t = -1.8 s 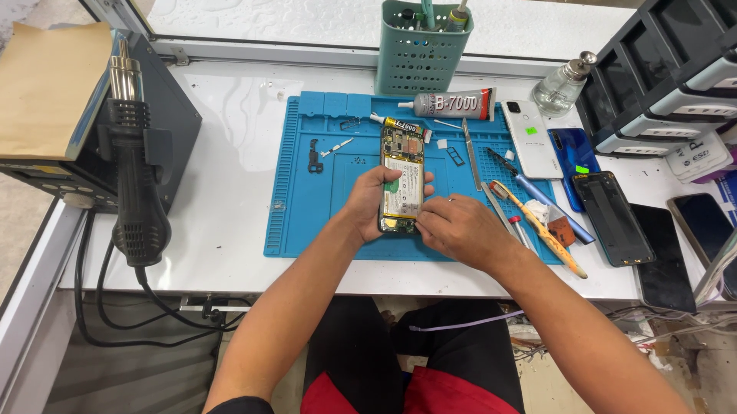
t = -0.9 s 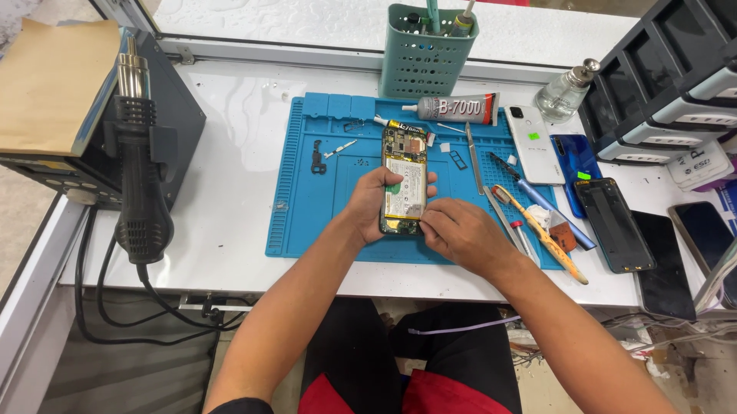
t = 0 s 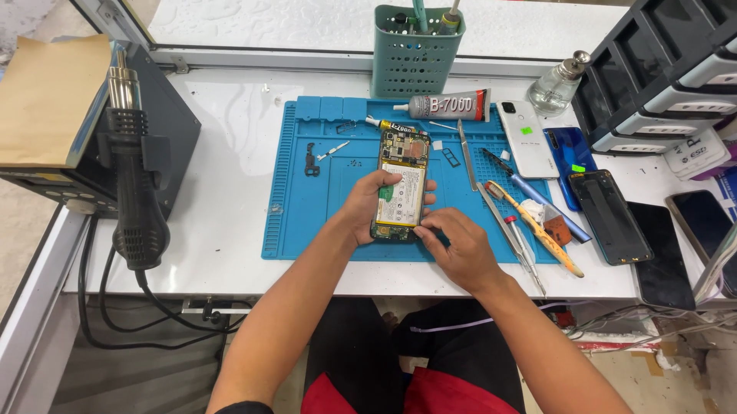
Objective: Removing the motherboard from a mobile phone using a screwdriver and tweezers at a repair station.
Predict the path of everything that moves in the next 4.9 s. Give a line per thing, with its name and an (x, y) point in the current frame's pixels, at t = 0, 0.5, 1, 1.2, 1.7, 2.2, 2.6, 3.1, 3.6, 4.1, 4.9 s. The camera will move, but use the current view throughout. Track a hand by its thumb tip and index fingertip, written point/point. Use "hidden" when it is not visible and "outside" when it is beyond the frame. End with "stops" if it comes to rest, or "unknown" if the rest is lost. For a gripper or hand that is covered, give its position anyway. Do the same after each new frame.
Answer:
opened phone with exposed battery: (401, 185) (400, 187) (407, 194) (408, 195) (408, 196) (403, 201) (402, 203) (403, 201) (405, 200) (401, 202) (402, 207)
small green circuit board: (394, 232) (394, 234) (396, 241) (395, 243) (395, 244) (393, 248) (392, 251) (393, 249) (396, 248) (392, 249) (399, 254)
left hand: (398, 177)/(426, 177) (396, 166)/(428, 177) (412, 184)/(435, 180) (411, 188)/(434, 181) (411, 191)/(433, 179) (410, 177)/(436, 193) (407, 178)/(434, 200) (414, 179)/(429, 189) (413, 175)/(427, 182) (417, 171)/(413, 182) (428, 182)/(412, 183)
right hand: (417, 227)/(422, 225) (419, 228)/(425, 228) (451, 178)/(455, 161) (450, 176)/(454, 157) (445, 179)/(449, 158) (440, 189)/(444, 162) (440, 186)/(448, 161) (429, 181)/(449, 161) (427, 177)/(430, 173) (420, 185)/(423, 172) (412, 189)/(409, 168)

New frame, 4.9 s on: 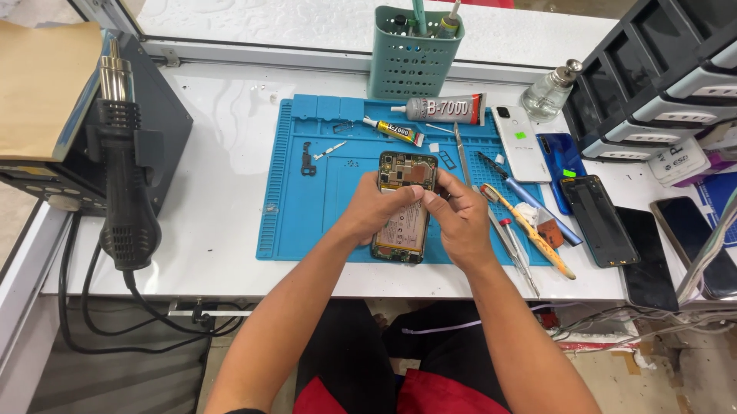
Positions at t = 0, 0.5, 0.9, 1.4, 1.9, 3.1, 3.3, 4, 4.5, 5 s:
left hand: (429, 184)/(411, 184) (410, 178)/(401, 181) (407, 176)/(395, 178) (404, 174)/(391, 175) (405, 175)/(393, 176) (405, 173)/(392, 175) (405, 173)/(392, 173) (405, 175)/(391, 175) (405, 180)/(395, 178) (419, 190)/(415, 180)
right hand: (415, 189)/(411, 169) (520, 206)/(526, 191) (731, 238)/(735, 227) (677, 249)/(721, 230) (673, 247)/(724, 235) (682, 264)/outside (684, 264)/outside (699, 263)/outside (573, 236)/(590, 221) (431, 233)/(431, 217)

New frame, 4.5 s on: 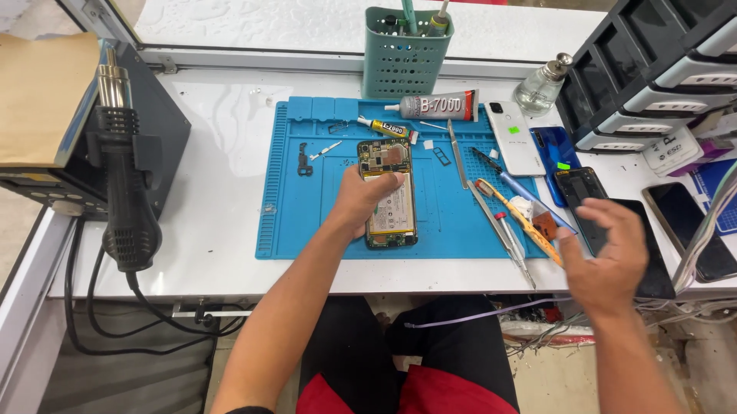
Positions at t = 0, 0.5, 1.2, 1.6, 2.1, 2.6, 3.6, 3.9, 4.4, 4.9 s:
left hand: (398, 176)/(389, 175) (412, 185)/(408, 176) (404, 190)/(416, 174) (400, 195)/(413, 183) (395, 186)/(410, 184) (398, 182)/(417, 174) (390, 177)/(410, 162) (382, 173)/(394, 156) (381, 169)/(395, 154) (383, 168)/(401, 154)
right hand: (565, 226)/(581, 210) (425, 226)/(424, 211) (413, 172)/(404, 158) (414, 169)/(405, 148) (414, 174)/(407, 161) (438, 183)/(439, 178) (427, 215)/(433, 185) (413, 226)/(410, 221) stops

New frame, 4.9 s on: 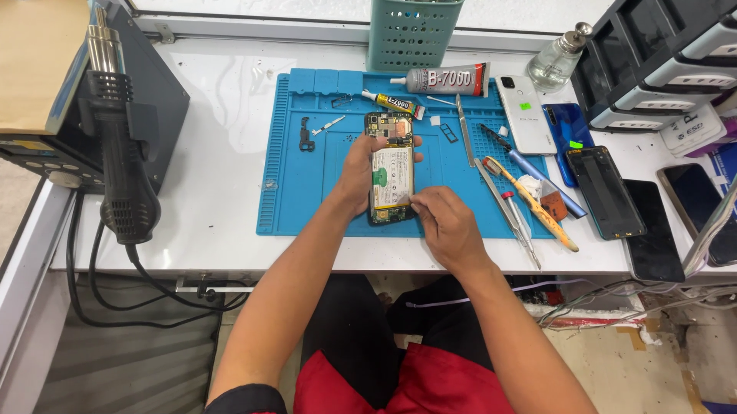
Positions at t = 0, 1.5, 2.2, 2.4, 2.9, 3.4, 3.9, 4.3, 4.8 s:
opened phone with exposed battery: (390, 168) (390, 166) (393, 165) (394, 167) (394, 167) (389, 163) (383, 158) (384, 152) (388, 157)
small green circuit board: (393, 214) (388, 210) (392, 211) (390, 213) (391, 213) (410, 207) (413, 205) stops
left hand: (386, 144)/(405, 129) (388, 138)/(419, 146) (399, 142)/(414, 142) (396, 142)/(421, 149) (394, 140)/(423, 149) (388, 135)/(412, 139) (379, 134)/(409, 136) (376, 136)/(415, 127) (385, 143)/(418, 130)
right hand: (417, 200)/(412, 200) (397, 216)/(402, 209) (404, 211)/(401, 202) (401, 211)/(399, 201) (403, 211)/(399, 204) (423, 206)/(422, 202) (428, 203)/(429, 202) (432, 206)/(434, 202) (431, 205)/(435, 199)

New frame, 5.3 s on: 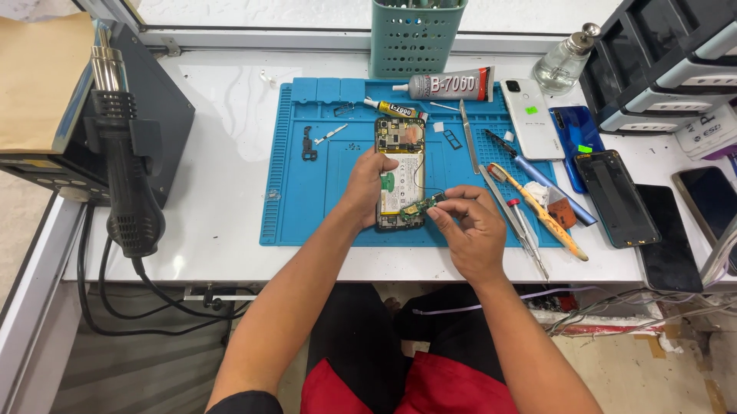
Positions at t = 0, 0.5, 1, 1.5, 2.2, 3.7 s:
opened phone with exposed battery: (400, 174) (398, 190) stops
small green circuit board: (421, 206) (419, 209) (423, 200) (425, 201) (410, 199) (403, 196)
left hand: (394, 166)/(405, 151) (414, 179)/(403, 148) (406, 177)/(386, 149) (392, 183)/(385, 158) (413, 209)/(414, 186) (411, 211)/(409, 174)
right hand: (433, 210)/(439, 206) (427, 212)/(438, 213) (432, 205)/(442, 207) (434, 203)/(444, 206) (431, 198)/(430, 197) (419, 203)/(419, 202)

